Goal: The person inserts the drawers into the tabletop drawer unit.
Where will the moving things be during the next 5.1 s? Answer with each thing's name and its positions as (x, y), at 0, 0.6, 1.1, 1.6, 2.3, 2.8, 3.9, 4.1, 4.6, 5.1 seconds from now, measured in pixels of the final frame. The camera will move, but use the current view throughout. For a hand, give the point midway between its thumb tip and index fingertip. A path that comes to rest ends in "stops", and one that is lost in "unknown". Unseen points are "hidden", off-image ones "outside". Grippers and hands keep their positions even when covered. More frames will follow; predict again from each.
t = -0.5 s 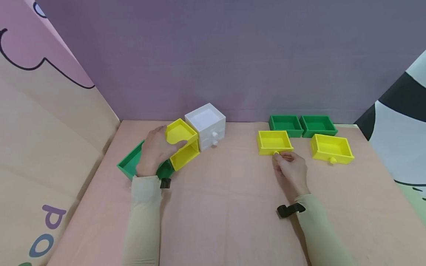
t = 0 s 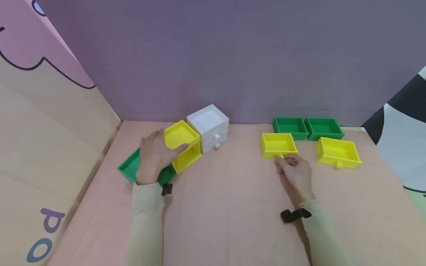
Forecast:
yellow drawer with knob: (279, 145) (278, 146) (274, 146) (255, 150) (224, 161) (210, 163) (193, 166) stops
right hand: (285, 157) (285, 157) (282, 157) (265, 161) (238, 172) (224, 173) (209, 176) stops

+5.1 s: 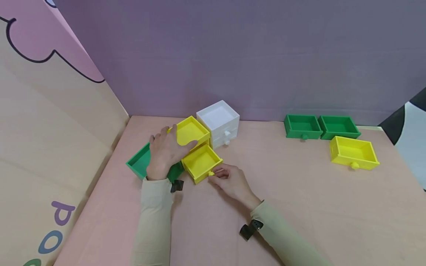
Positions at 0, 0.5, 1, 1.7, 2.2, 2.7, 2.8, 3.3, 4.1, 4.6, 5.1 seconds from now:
right hand: (218, 174) (217, 172) (217, 171) (217, 170) (215, 168) (215, 168) (214, 168) (215, 168) (212, 162) (211, 161) (214, 160)

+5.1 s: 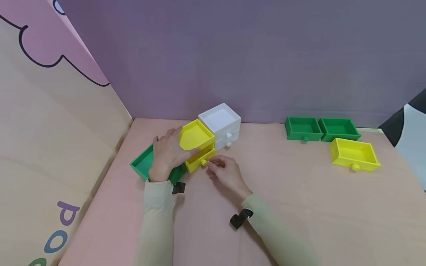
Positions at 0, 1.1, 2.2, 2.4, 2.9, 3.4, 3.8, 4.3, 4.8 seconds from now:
yellow drawer with knob: (355, 154) (355, 154) (354, 152) (355, 152) (355, 153) (352, 154) (346, 152) (340, 154) (330, 157)
right hand: (216, 162) (292, 159) (356, 165) (356, 164) (356, 163) (353, 163) (348, 165) (342, 166) (334, 169)

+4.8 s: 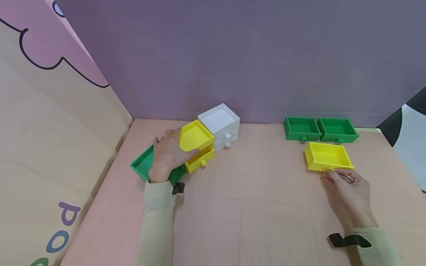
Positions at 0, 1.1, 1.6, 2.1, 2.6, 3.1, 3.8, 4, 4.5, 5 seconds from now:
yellow drawer with knob: (328, 157) (305, 159) (290, 164) (273, 169) (260, 171) (243, 172) (223, 166) (218, 165) (211, 164) (208, 164)
right hand: (332, 169) (311, 171) (296, 176) (283, 179) (270, 182) (256, 183) (238, 179) (234, 178) (227, 175) (224, 174)

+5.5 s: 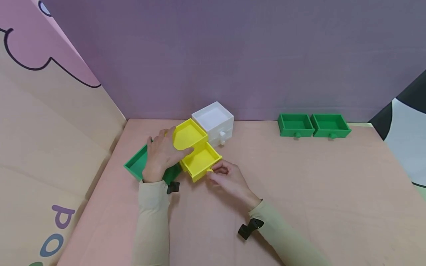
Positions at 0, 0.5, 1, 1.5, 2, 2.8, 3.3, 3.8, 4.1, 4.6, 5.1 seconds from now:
yellow drawer with knob: (201, 161) (201, 160) (200, 159) (201, 159) (201, 158) (200, 157) (200, 157) (198, 156) (197, 155) stops
right hand: (217, 171) (216, 169) (215, 168) (216, 167) (217, 166) (215, 166) (215, 163) (212, 161) (208, 157) (206, 155) (210, 153)

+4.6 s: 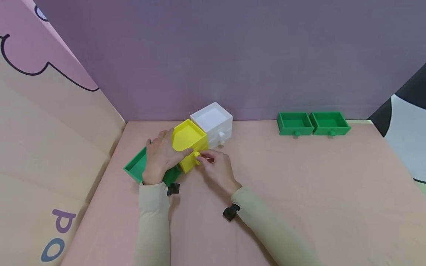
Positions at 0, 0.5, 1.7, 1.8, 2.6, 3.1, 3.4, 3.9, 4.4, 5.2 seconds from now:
green drawer with knob: (296, 123) (296, 123) (296, 123) (296, 123) (295, 123) (296, 124) (296, 125) (289, 128) (285, 135) (258, 159)
left hand: (192, 139) (192, 138) (175, 158) stops
right hand: (205, 155) (209, 154) (302, 137) (303, 136) (299, 133) (300, 134) (301, 136) (297, 141) (294, 148) (270, 173)

